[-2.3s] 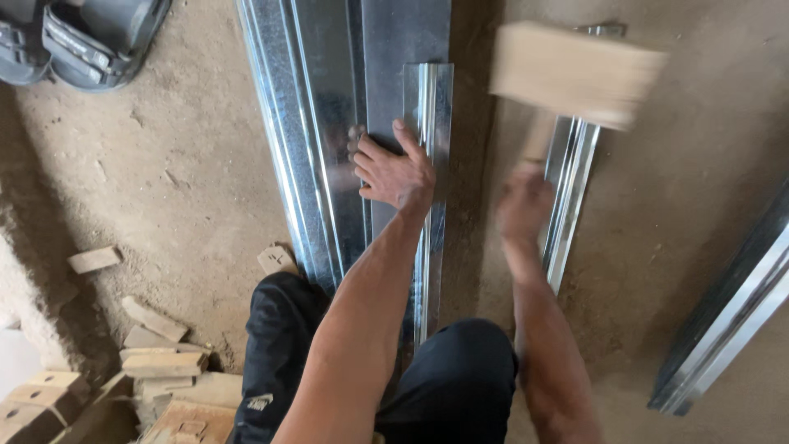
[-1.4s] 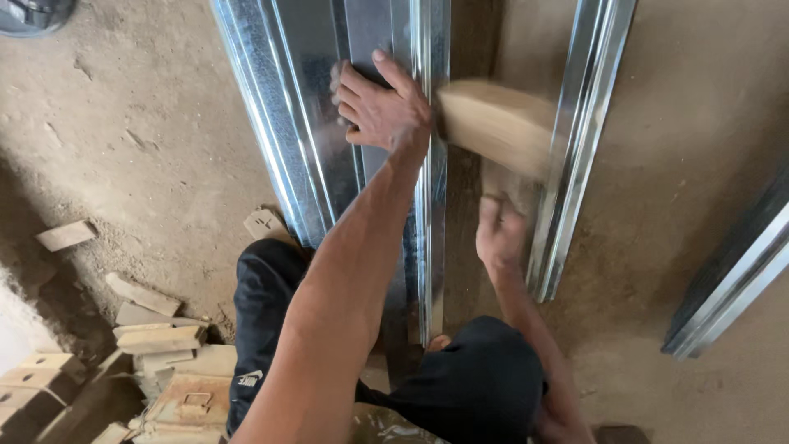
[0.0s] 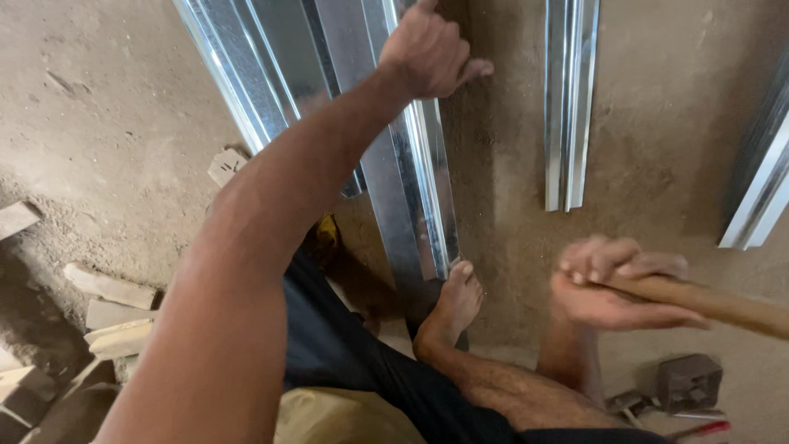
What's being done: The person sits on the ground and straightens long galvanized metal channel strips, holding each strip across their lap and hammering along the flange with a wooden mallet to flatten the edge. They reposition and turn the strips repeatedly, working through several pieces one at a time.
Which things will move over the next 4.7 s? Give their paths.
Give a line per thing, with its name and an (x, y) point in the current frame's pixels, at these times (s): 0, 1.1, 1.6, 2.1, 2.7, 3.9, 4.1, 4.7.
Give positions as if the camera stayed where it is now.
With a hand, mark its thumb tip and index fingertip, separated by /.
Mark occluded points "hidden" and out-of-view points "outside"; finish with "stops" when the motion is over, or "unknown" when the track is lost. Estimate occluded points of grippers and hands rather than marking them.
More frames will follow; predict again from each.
wooden mallet: (721, 306) (665, 369) (506, 254) (537, 270) (553, 323) (553, 323) (553, 323) (539, 279)
galvanized metal channel strip: (419, 130) hidden hidden (422, 165) (453, 66) (408, 73) (411, 84) (414, 135)
right hand: (607, 262)/(565, 246) (562, 306)/(540, 301) (524, 304)/(516, 307) (501, 305)/(500, 314) (520, 254)/(535, 245) (425, 231)/(444, 222) (430, 233)/(449, 221) (507, 314)/(521, 312)

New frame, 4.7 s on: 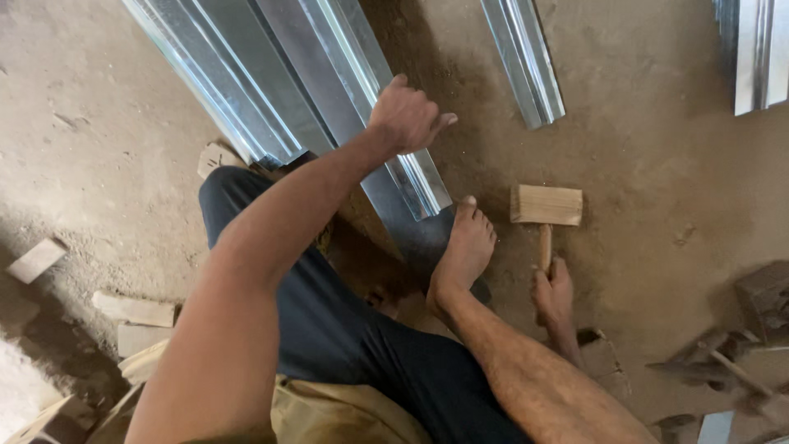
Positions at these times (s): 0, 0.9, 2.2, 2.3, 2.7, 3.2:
wooden mallet: (546, 210) (633, 192) outside outside outside outside
galvanized metal channel strip: (370, 86) (375, 87) outside outside outside outside
left hand: (454, 121)/(411, 135) (457, 111)/(417, 135) outside outside outside outside
right hand: (532, 268)/(548, 264) (457, 225)/(461, 215) outside outside outside outside

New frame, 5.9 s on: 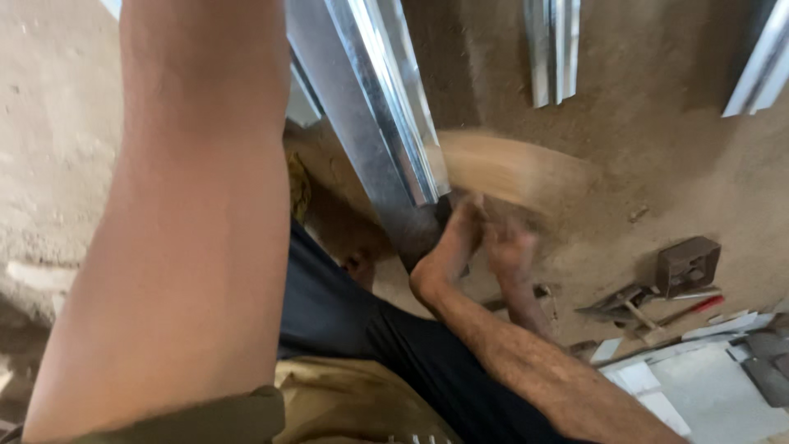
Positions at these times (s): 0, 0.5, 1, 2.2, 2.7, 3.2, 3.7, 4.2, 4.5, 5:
wooden mallet: (508, 173) (488, 187) (543, 172) stops
galvanized metal channel strip: hidden hidden (370, 32) outside outside outside (763, 172) (693, 195) stops
galvanized metal channel strip: (552, 49) (552, 49) (552, 49) (552, 49) outside outside outside hidden hidden hidden
galvanized metal channel strip: (759, 62) (759, 62) (759, 62) (759, 62) (759, 62) (759, 62) (759, 62) (759, 62) outside outside
right hand: (506, 223)/(516, 209) (495, 236)/(507, 222) (457, 155)/(475, 130) (515, 19)/outside (504, 16)/(534, 1) (569, 121)/(575, 107) (698, 206)/(695, 210) (758, 117)/(750, 124) (751, 85)/(739, 88) (515, 119)/(518, 104)

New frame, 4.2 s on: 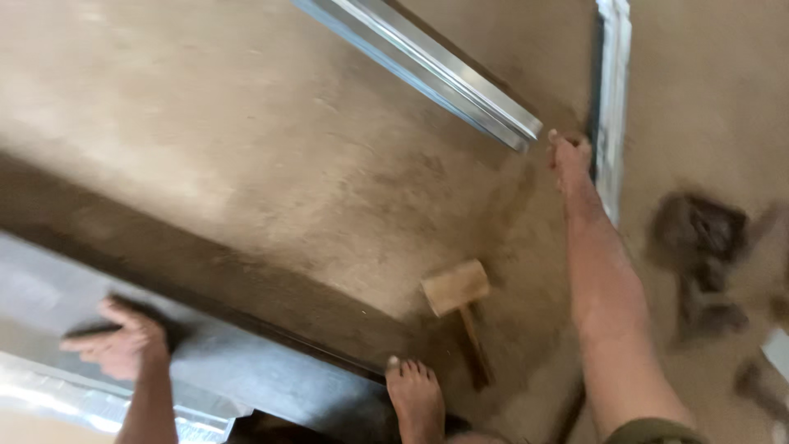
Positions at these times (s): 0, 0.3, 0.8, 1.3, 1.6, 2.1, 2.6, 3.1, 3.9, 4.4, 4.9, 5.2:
wooden mallet: (457, 292) (457, 292) (457, 292) (457, 292) (457, 292) (457, 292) (457, 292) (467, 283) (525, 334) (466, 297) (338, 233) (25, 133)
galvanized metal channel strip: (444, 68) (426, 55) (315, 143) (214, 224) (146, 304) (182, 304) (222, 317) (270, 334) (274, 331) (266, 331) (229, 286) (175, 284)
left hand: (111, 302)/(52, 346) (112, 298)/(61, 343) (279, 131)/(290, 142) (241, 254)/(242, 252) (159, 305)/(72, 339) (136, 276)/(67, 290) (164, 278)/(76, 300) (330, 320)/(307, 345) (326, 311)/(309, 341) (323, 315)/(311, 339) outside outside/(16, 301)
right hand: (557, 128)/(564, 130) (525, 122)/(526, 126) (377, 295)/(383, 277) (334, 388)/(326, 326) (331, 390)/(315, 338) (331, 385)/(328, 344) (358, 385)/(355, 342) (494, 340)/(499, 328) (395, 406)/(394, 398) (470, 361)/(473, 362) (368, 284)/(375, 294) (122, 184)/(139, 201)

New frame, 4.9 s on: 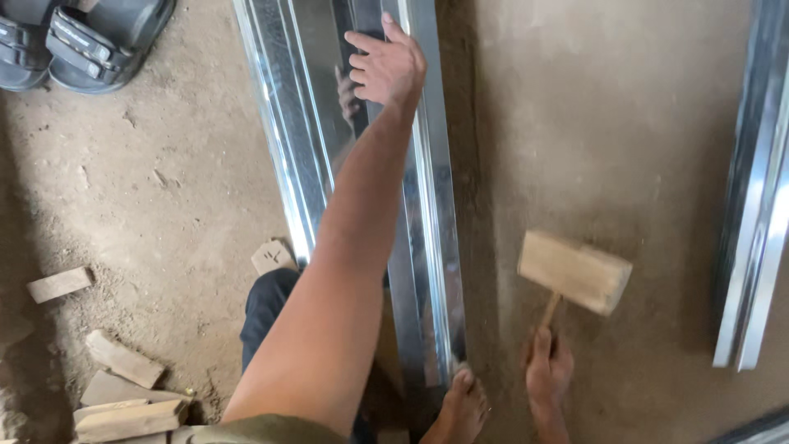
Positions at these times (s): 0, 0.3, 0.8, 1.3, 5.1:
wooden mallet: (572, 276) outside outside outside outside
galvanized metal channel strip: (429, 191) (425, 144) (427, 120) (428, 119) hidden
left hand: (391, 23)/(350, 35) (381, 10)/(350, 46) (382, 18)/(360, 62) (383, 20)/(353, 60) unknown
right hand: (541, 327)/(529, 333) (545, 92)/(523, 107) (562, 1)/(528, 25) (563, 65)/(531, 84) (573, 434)/(543, 416)

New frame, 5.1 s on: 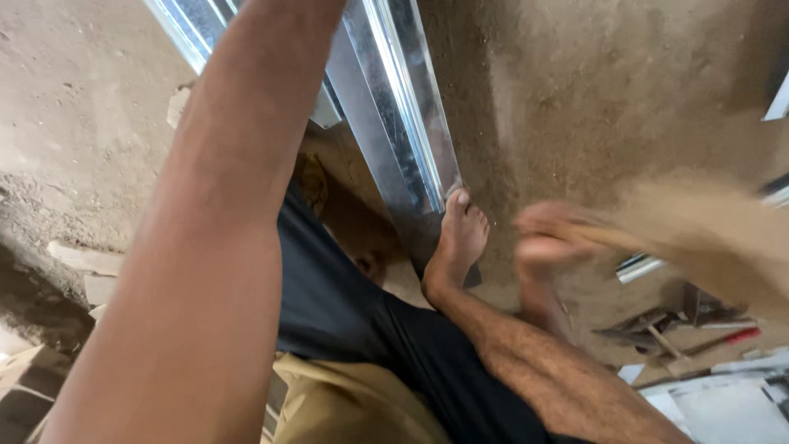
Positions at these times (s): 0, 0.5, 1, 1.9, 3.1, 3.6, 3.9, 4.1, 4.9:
wooden mallet: (703, 241) (595, 175) (580, 191) (573, 195) (573, 195) (563, 171) (564, 197) (559, 203) (550, 234)
galvanized metal channel strip: hidden hidden hidden outside outside outside (395, 64) (396, 65) (410, 87)
right hand: (585, 227)/(552, 215) (523, 225)/(504, 220) (532, 221)/(521, 227) (421, 128)/(473, 77) (422, 171)/(445, 163) (511, 210)/(540, 207) (522, 250)/(532, 252) (509, 238)/(511, 239) (491, 223)/(493, 215)

